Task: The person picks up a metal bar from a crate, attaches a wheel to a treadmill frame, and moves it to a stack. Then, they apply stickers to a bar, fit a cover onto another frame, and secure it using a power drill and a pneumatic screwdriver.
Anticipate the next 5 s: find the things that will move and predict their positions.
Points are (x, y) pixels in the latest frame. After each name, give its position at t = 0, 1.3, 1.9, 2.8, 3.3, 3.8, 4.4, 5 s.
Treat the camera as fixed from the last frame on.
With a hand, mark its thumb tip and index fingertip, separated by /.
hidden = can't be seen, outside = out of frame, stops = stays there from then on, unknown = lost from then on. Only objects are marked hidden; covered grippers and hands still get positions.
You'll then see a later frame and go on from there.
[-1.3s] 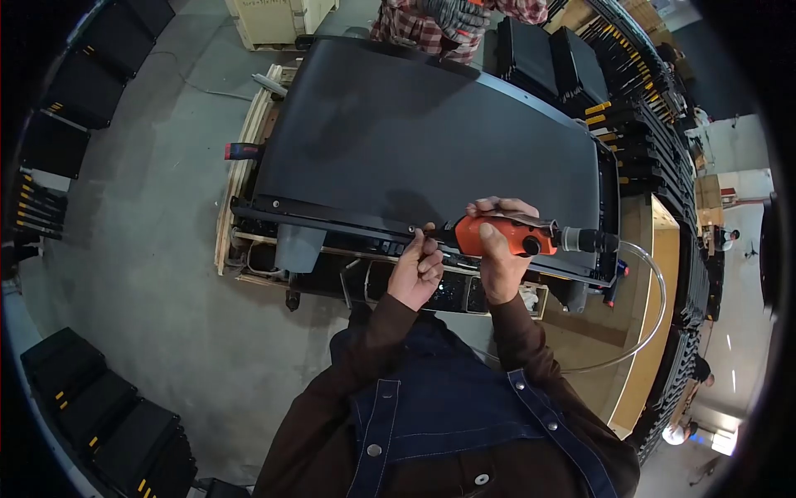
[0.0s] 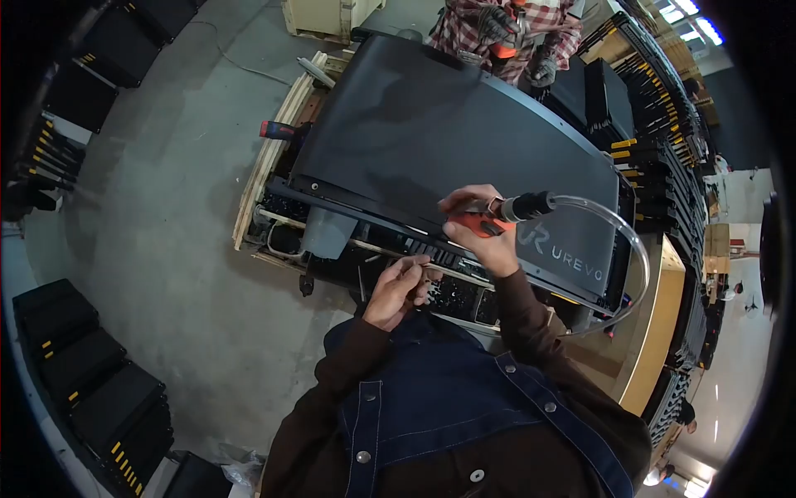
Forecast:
orange pneumatic screwdriver: (483, 220) (473, 224) (362, 171) (271, 149) (256, 153) (214, 219) (449, 344) (504, 430)
left hand: (419, 264)/(430, 264) (373, 264)/(379, 256) (321, 208)/(328, 205) (359, 222)/(353, 199) (341, 262)/(350, 269) (311, 287)/(320, 293) (394, 302)/(401, 309) (468, 317)/(464, 306)
right hand: (448, 231)/(459, 199) (481, 207)/(481, 189) (361, 164)/(380, 137) (271, 170)/(272, 151) (254, 172)/(257, 139) (228, 213)/(218, 186) (426, 349)/(440, 344) (491, 427)/(496, 428)

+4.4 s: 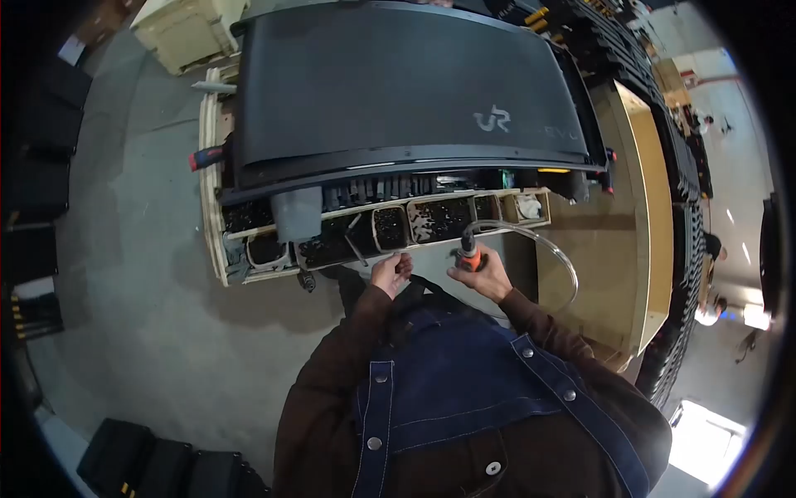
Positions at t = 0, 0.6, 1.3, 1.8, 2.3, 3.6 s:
orange pneumatic screwdriver: (469, 258) (560, 322) (559, 200) (579, 211) hidden hidden
metal roller bar with black pulley: hidden hidden hidden hidden (645, 346) (602, 314)
left hand: (395, 250)/(406, 254) (471, 231)/(462, 223) (493, 275)/(489, 277) (553, 244)/(548, 248) (618, 335)/(613, 335) (651, 290)/(652, 287)
right hand: (450, 275)/(460, 264) (546, 325)/(551, 323) (554, 208)/(549, 202) (579, 244)/(573, 244) (627, 392)/(624, 391) (608, 313)/(607, 313)

